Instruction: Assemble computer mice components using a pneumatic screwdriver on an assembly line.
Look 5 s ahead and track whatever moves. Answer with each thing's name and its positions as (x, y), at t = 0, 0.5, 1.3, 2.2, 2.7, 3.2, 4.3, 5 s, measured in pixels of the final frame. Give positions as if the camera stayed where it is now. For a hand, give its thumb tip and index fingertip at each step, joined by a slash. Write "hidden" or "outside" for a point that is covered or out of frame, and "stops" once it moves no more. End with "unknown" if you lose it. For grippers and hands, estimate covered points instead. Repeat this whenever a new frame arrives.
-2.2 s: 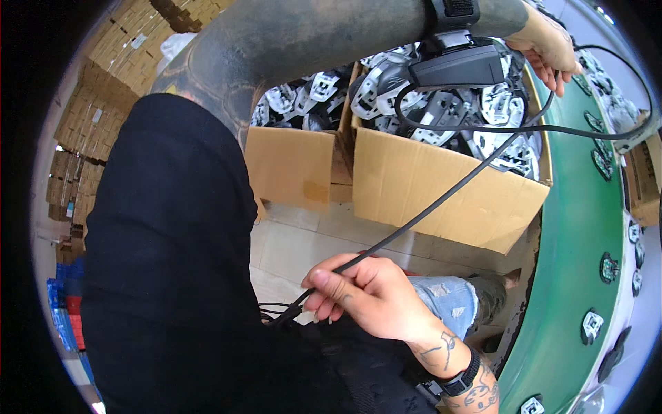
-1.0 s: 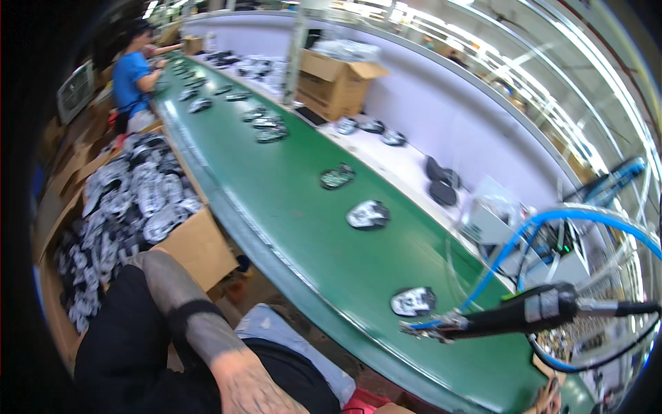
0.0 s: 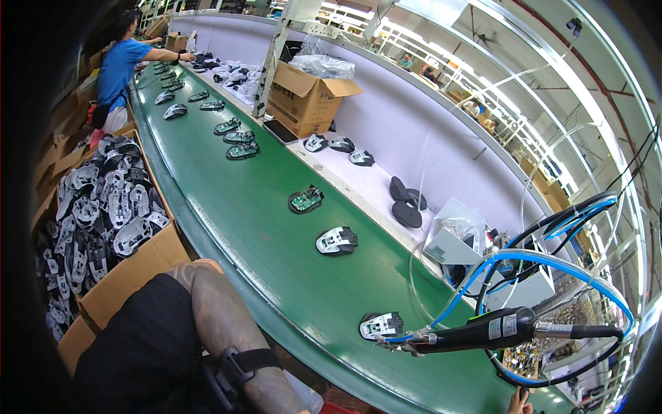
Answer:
pneumatic screwdriver: (488, 331) (488, 331) (488, 331) (488, 331) (470, 328) (471, 336) (432, 294) (429, 292)
black and white computer mouse: (336, 241) (336, 241) (336, 241) (336, 241) (365, 252) (342, 235) (345, 294) (347, 296)
left hand: outside outside outside (325, 254)/(324, 244) (360, 266)/(370, 252) (352, 219)/(360, 222) (352, 280)/(369, 272) (353, 278)/(372, 270)
right hand: outside outside outside (453, 408)/(489, 394) (444, 345)/(468, 334) (453, 351)/(480, 325) (507, 319)/(493, 282) (501, 318)/(486, 283)

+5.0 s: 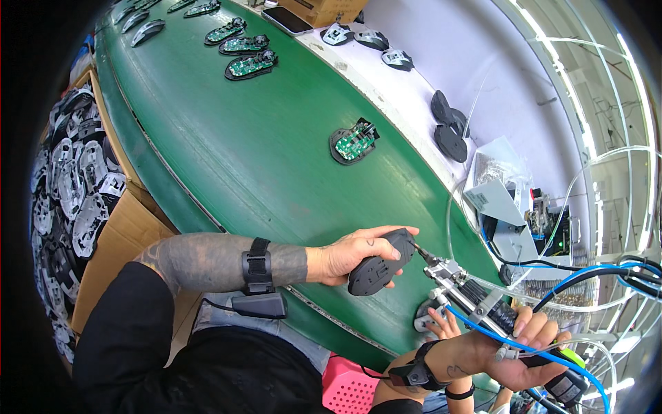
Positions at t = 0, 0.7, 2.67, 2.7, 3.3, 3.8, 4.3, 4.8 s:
pneumatic screwdriver: (509, 324) (515, 318) (482, 345) (480, 341) (484, 341) hidden hidden hidden
black and white computer mouse: (380, 263) (384, 243) (371, 221) (371, 223) (384, 232) (396, 308) stops
white and black mouse top shell: hidden hidden hidden hidden hidden (102, 220) (101, 217) (263, 159)
left hand: (397, 253)/(417, 234) (392, 211)/(408, 207) (382, 197)/(390, 184) (383, 199)/(391, 185) (404, 233)/(406, 213) (363, 196)/(371, 167) (101, 230)/(87, 215) (243, 170)/(252, 163)
right hand: (560, 374)/(567, 335) (558, 369)/(575, 320) (545, 409)/(569, 365) (542, 408)/(566, 362) (535, 383)/(551, 334) (514, 345)/(515, 329) (471, 305)/(473, 286) (496, 366)/(495, 340)

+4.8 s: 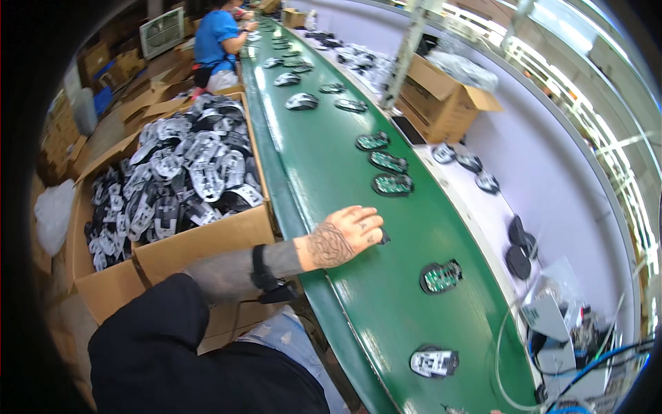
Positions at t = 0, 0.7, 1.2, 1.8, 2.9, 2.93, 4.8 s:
white and black mouse top shell: (379, 236) (468, 279) (465, 284) (459, 295) stops
white and black mouse top shell: hidden hidden hidden hidden (422, 204) (422, 202) (418, 236)
left hand: (365, 236)/(374, 234) (459, 293)/(467, 274) (455, 304)/(460, 285) (216, 196)/(217, 164) (411, 229)/(422, 209) (413, 222)/(423, 204) (324, 153)/(327, 141)
right hand: outside outside outside/(527, 410) outside outside outside outside

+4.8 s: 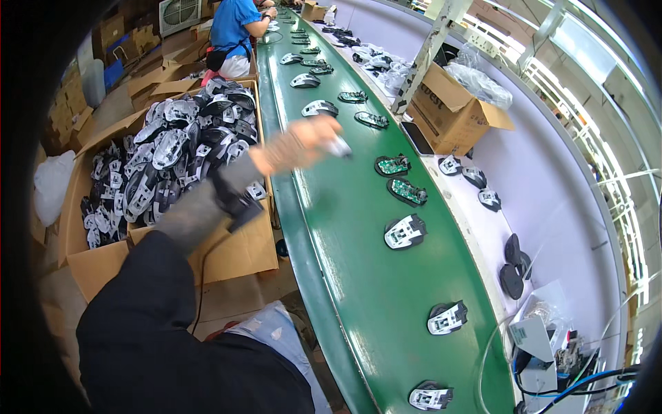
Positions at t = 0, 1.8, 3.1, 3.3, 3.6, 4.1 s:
white and black mouse top shell: (335, 146) (396, 214) stops
white and black mouse top shell: hidden hidden (356, 207) (388, 174) (409, 179) (412, 189)
left hand: (328, 150)/(332, 138) (399, 199)/(394, 179) (353, 221)/(370, 193) (388, 190)/(399, 172) (412, 191)/(417, 176) (456, 237)/(460, 220)

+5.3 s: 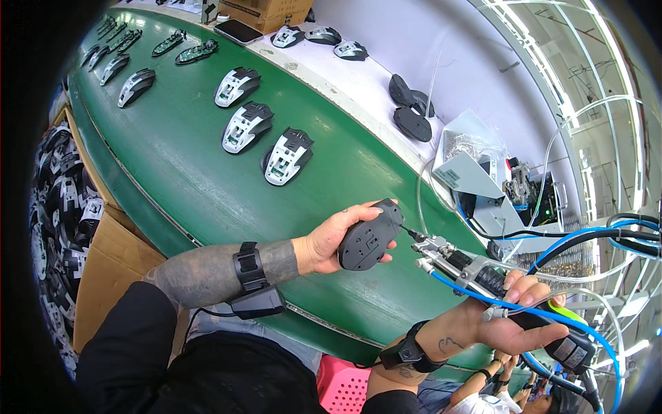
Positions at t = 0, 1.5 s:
pneumatic screwdriver: (507, 293) (482, 310)
black mouse base with circuit board: (369, 237) (364, 216)
left hand: (378, 209)/(396, 206) (366, 190)/(382, 184)
right hand: (560, 339)/(563, 292) (554, 363)/(553, 314)

